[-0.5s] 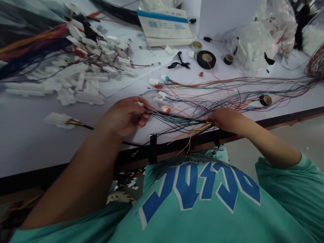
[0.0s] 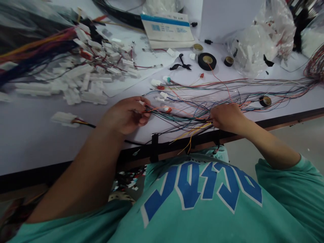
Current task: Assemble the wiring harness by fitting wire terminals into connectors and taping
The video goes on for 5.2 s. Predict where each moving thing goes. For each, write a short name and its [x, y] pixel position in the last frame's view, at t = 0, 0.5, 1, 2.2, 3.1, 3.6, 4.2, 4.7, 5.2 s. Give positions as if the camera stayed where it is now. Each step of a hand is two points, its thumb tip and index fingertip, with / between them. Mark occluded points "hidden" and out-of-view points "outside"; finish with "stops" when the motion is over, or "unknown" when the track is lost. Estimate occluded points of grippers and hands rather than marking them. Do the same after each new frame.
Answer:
multicolored wire harness with white connector: [182, 118] [184, 117] [181, 114] [182, 107] [183, 106] [176, 101] [175, 102] [182, 96] [196, 79]
left hand: [144, 113]/[148, 105] [145, 112]/[148, 104] [143, 94]/[147, 93] [148, 99]/[149, 100] [140, 88]/[142, 90] [114, 71]/[133, 82] [105, 71]/[120, 81] [87, 68]/[108, 74] outside/[132, 15]
right hand: [214, 119]/[211, 116] [227, 108]/[225, 110] [207, 91]/[196, 78] [160, 105]/[160, 115] [143, 114]/[145, 110] [145, 126]/[145, 119] [152, 143]/[149, 141] [219, 98]/[218, 102] [219, 107]/[215, 103]

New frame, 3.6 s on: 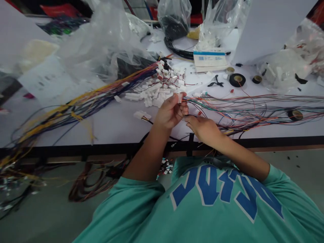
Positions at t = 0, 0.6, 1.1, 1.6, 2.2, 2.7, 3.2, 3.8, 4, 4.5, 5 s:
multicolored wire harness with white connector: [210, 110] [210, 111] [219, 106] [234, 94] [223, 98] [218, 107] [217, 107] [219, 104] [219, 105] [220, 105] [220, 112]
left hand: [178, 88]/[186, 95] [174, 88]/[180, 94] [168, 87]/[182, 90] [194, 50]/[211, 62] [193, 58]/[199, 68] [190, 87]/[193, 88] [189, 85]/[193, 94] [188, 87]/[195, 107] [188, 87]/[196, 106] [188, 86]/[194, 107] [186, 83]/[196, 97]
right hand: [185, 127]/[185, 122] [190, 140]/[186, 139] [248, 109]/[246, 112] [249, 116]/[243, 114] [200, 120]/[199, 118] [188, 129]/[182, 120] [198, 114]/[193, 123] [204, 113]/[198, 116] [205, 112]/[198, 114] [204, 114]/[199, 119] [203, 159]/[203, 163]

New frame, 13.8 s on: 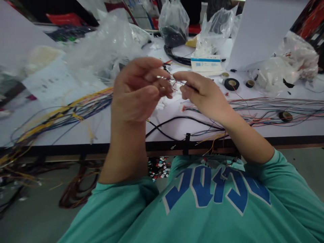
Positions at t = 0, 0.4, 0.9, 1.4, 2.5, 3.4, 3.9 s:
multicolored wire harness with white connector: [223, 115] [232, 114] [219, 108] [217, 109] [218, 111] [221, 108] [220, 111]
thin dark blue wire: [178, 82] [180, 88] [202, 114] [202, 116] [198, 115] hidden hidden
left hand: [162, 90]/[159, 64] [179, 98]/[178, 94] [191, 111]/[191, 110] [192, 113]/[192, 114] [193, 120]/[193, 118] [189, 110]/[187, 107] [184, 110]/[182, 96]
right hand: [176, 83]/[165, 78] [168, 91]/[161, 96] [203, 115]/[198, 120] [201, 115]/[197, 119] [196, 119]/[195, 123] [200, 114]/[194, 110] [195, 107]/[195, 106]

